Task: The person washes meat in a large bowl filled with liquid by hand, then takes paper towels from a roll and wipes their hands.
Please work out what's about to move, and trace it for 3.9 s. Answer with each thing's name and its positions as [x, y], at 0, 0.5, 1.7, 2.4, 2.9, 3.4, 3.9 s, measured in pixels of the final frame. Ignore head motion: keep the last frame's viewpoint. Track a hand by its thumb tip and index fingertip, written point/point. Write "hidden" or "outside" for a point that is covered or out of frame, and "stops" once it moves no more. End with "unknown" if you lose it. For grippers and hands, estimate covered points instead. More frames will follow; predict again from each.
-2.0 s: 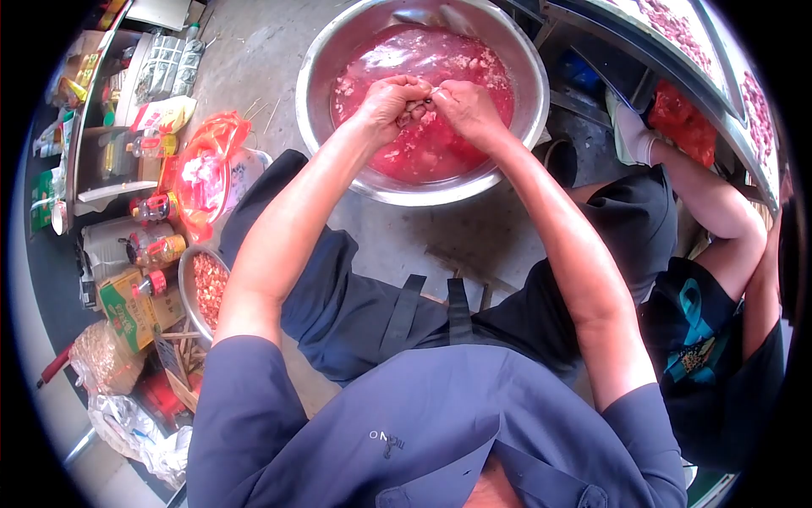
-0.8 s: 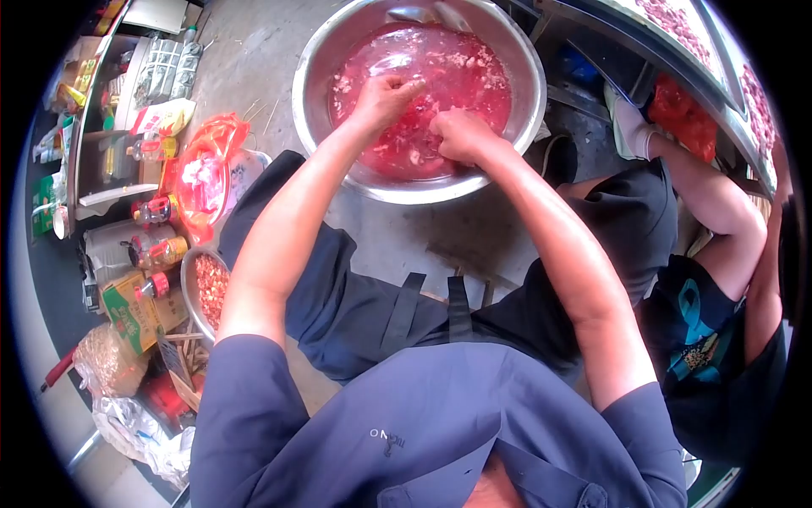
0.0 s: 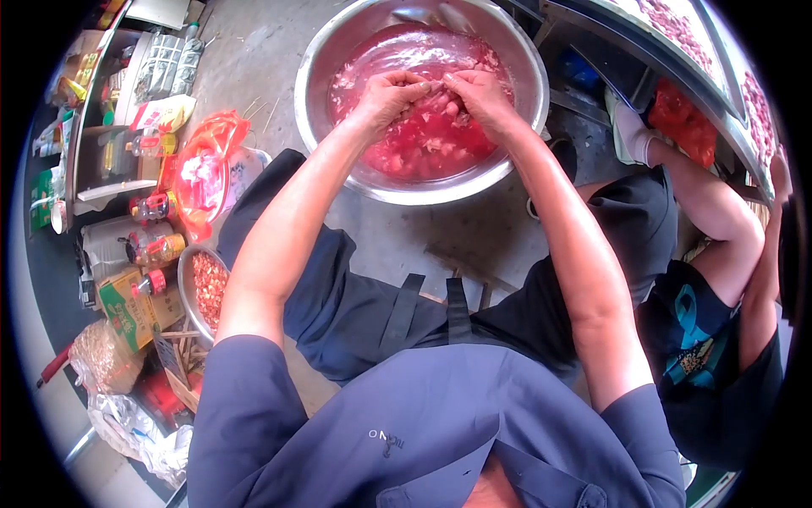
left hand: [427, 86]/[429, 86] [431, 84]/[436, 87] [422, 79]/[422, 78] [413, 77]/[418, 79] [424, 86]/[428, 88] [408, 108]/[411, 100] [420, 77]/[412, 89]
right hand: [443, 77]/[437, 91] [443, 75]/[436, 85] [436, 83]/[436, 94] [428, 90]/[423, 78] [444, 84]/[445, 82] [435, 142]/[434, 133] [436, 168]/[433, 160]

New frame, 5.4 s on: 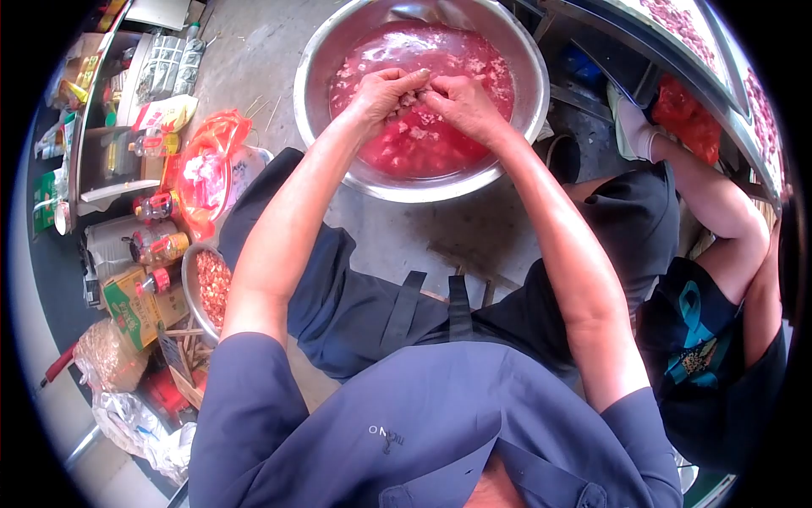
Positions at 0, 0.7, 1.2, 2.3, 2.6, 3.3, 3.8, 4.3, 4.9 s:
left hand: [424, 75]/[421, 84] [421, 73]/[424, 77] [409, 64]/[408, 70] [428, 87]/[435, 95] [423, 78]/[427, 86] [424, 78]/[421, 87] [422, 80]/[423, 86] [415, 70]/[418, 77] [409, 64]/[410, 72]
right hand: [424, 94]/[428, 94] [430, 76]/[429, 94] [444, 83]/[442, 92] [444, 78]/[436, 72] [441, 87]/[432, 78] [427, 92]/[433, 95] [427, 95]/[433, 94] [435, 75]/[426, 91] [430, 77]/[427, 71]

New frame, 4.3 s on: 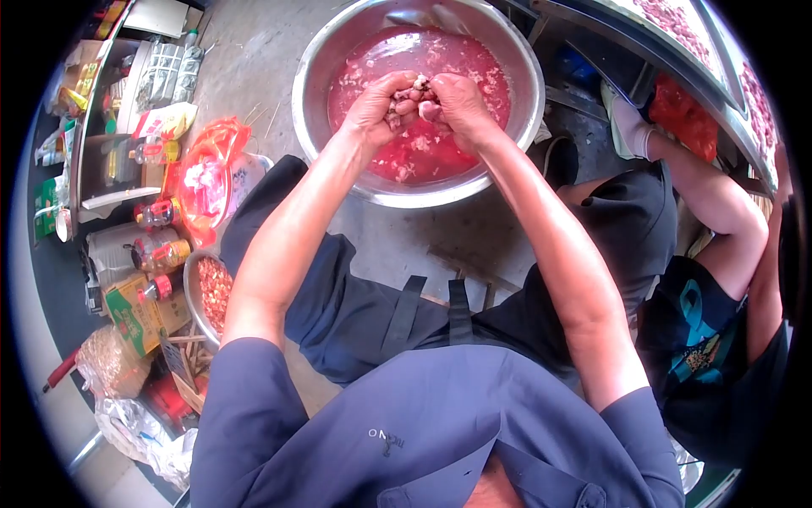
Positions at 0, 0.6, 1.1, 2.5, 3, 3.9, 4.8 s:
handful of raw meat pieces: [406, 103] [398, 103] [408, 109] outside hidden hidden hidden
right hand: [431, 81]/[422, 97] [425, 83]/[422, 77] [420, 85]/[420, 83] [428, 136]/[426, 137] [422, 129]/[421, 131] [422, 129]/[423, 126] [419, 132]/[417, 129]

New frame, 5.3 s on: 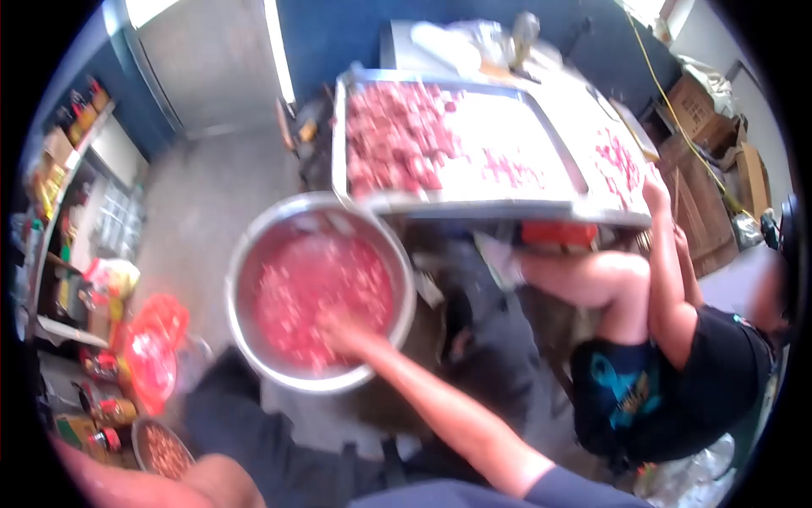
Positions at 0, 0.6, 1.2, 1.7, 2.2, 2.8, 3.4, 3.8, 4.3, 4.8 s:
right hand: [323, 331]/[322, 331] [322, 330]/[325, 327] [323, 324]/[322, 319] [313, 349]/[308, 338] [318, 319]/[313, 316] [322, 300]/[318, 284] [313, 314]/[312, 303] [317, 308]/[319, 306] [315, 309]/[322, 311] [334, 308]/[340, 311]

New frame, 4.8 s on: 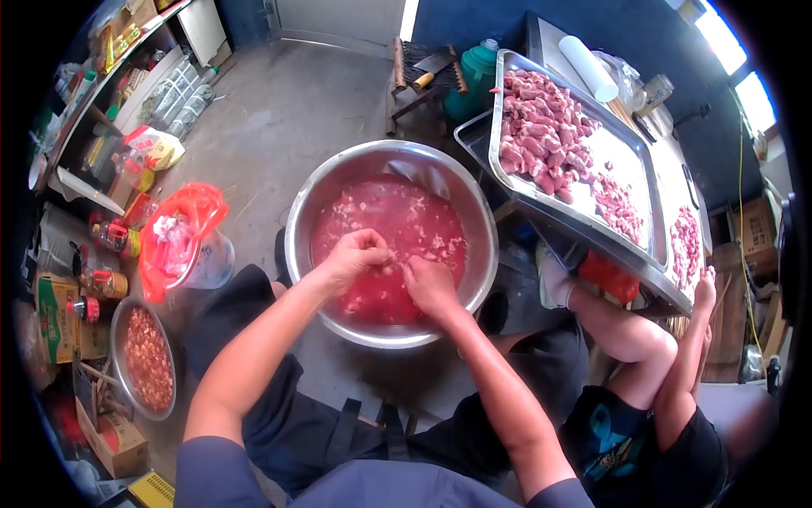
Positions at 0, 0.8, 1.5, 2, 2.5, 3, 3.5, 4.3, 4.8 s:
left hand: [386, 250]/[387, 247] [382, 259]/[381, 263] [392, 262]/[391, 258] [381, 269]/[383, 267] [393, 249]/[389, 254] [394, 253]/[391, 254] [392, 253]/[392, 249] [377, 262]/[374, 262] [380, 259]/[382, 262]
right hand: [409, 265]/[412, 269] [397, 286]/[400, 283] [403, 256]/[399, 255] [399, 269]/[403, 264] [395, 265]/[398, 255] [394, 265]/[397, 270] [403, 258]/[398, 267] [408, 259]/[405, 267] [405, 295]/[402, 291]

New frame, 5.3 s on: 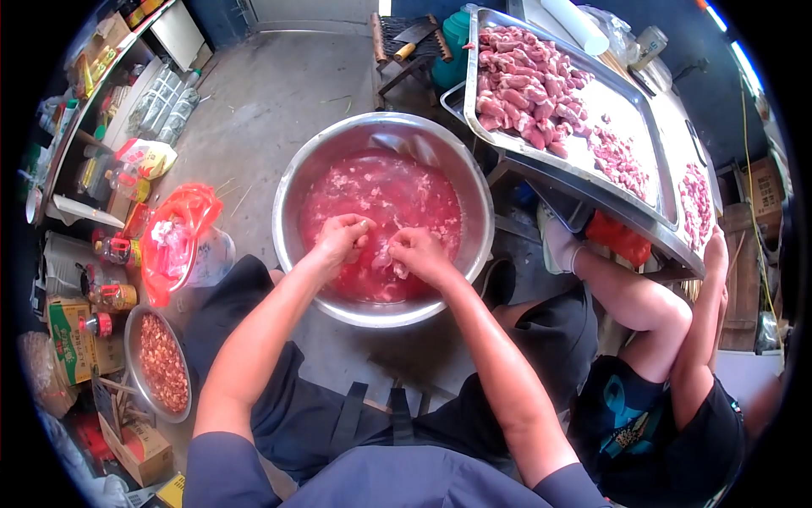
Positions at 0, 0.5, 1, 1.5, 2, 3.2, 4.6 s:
handful of raw meat pieces: [359, 243] [380, 241] [381, 237] [374, 247] [370, 248] [371, 244] [378, 238]
left hand: [366, 225]/[373, 227] [387, 227]/[387, 235] [380, 229]/[380, 236] [385, 227]/[382, 231] [375, 226]/[377, 227] [381, 231]/[377, 230] [385, 228]/[382, 236]
right hand: [392, 249]/[392, 250] [395, 229]/[393, 233] [386, 242]/[387, 234] [387, 240]/[392, 242] [392, 225]/[390, 240] [389, 236]/[396, 241] [388, 237]/[388, 219]

